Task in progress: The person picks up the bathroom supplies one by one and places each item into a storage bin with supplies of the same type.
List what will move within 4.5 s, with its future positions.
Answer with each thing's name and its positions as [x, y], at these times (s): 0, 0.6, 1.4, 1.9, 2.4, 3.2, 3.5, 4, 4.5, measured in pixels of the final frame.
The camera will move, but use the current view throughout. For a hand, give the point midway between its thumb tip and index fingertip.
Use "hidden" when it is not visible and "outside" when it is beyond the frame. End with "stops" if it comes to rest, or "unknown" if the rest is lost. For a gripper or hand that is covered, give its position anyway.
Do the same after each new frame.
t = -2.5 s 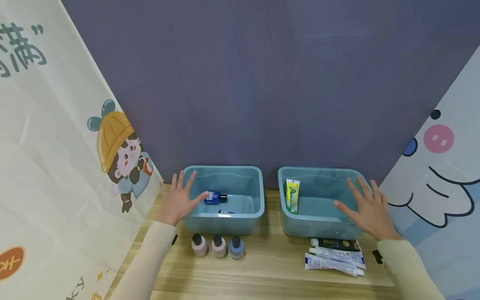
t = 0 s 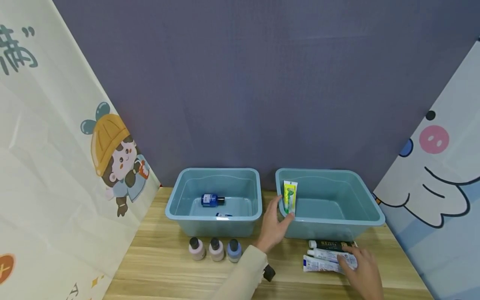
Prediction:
right hand: [346, 256] [343, 269] [340, 275] [343, 278] [344, 277] [345, 277] [345, 277] [344, 272] [344, 267]

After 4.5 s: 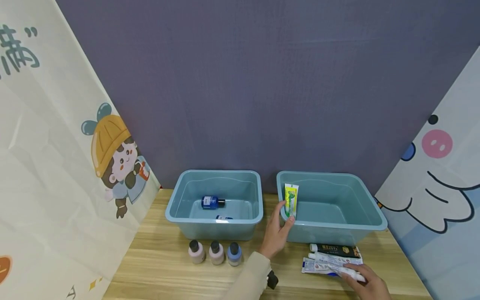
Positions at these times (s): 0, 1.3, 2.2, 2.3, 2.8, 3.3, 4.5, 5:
white and blue toothpaste tube: [331, 268] [332, 264] [334, 260] [335, 259] [337, 256] [339, 249] [341, 235] [343, 223]
right hand: [346, 272] [349, 270] [351, 266] [351, 265] [353, 260] [356, 252] [359, 236] [361, 224]

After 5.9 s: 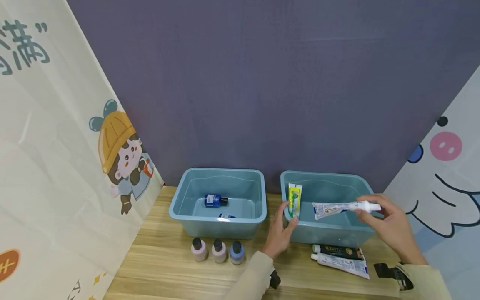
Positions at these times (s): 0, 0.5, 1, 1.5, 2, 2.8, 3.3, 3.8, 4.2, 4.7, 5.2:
white and blue toothpaste tube: [346, 208] [344, 197] [338, 187] [335, 185] [328, 187] [321, 190] [316, 191] [313, 193] [311, 195] [313, 198] [317, 199]
right hand: [361, 206] [359, 195] [354, 184] [348, 182] [337, 181] [326, 185] [321, 186] [319, 187] [316, 190] [320, 193] [327, 192]

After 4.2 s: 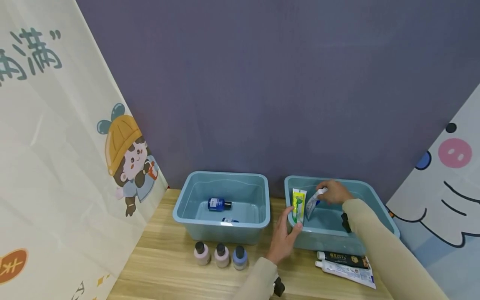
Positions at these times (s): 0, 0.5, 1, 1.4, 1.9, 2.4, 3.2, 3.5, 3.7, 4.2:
white and blue toothpaste tube: [315, 200] [316, 203] [320, 204] [322, 206] [323, 216] stops
right hand: [320, 196] [324, 198] [332, 197] [338, 198] [337, 196] [335, 195] [351, 216] [360, 223] [365, 226] [373, 238]

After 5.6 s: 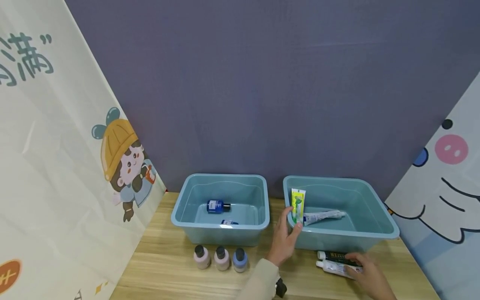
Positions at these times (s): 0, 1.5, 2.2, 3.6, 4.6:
white toothpaste tube with purple print: [343, 269] [345, 274] [345, 274] [348, 269] [353, 266]
right hand: [349, 266] [344, 279] [344, 281] [350, 274] [354, 270]

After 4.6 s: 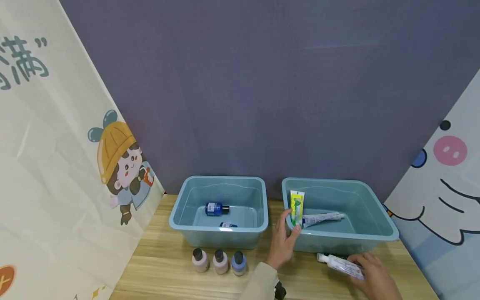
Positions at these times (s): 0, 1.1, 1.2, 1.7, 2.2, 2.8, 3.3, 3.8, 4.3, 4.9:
white toothpaste tube with purple print: [352, 269] [354, 258] [354, 256] [355, 249] [356, 241] [353, 228] [351, 218] [349, 212] [345, 206] [339, 201]
right hand: [353, 272] [356, 262] [356, 262] [358, 254] [360, 245] [358, 233] [352, 223] [352, 217] [348, 210] [342, 206]

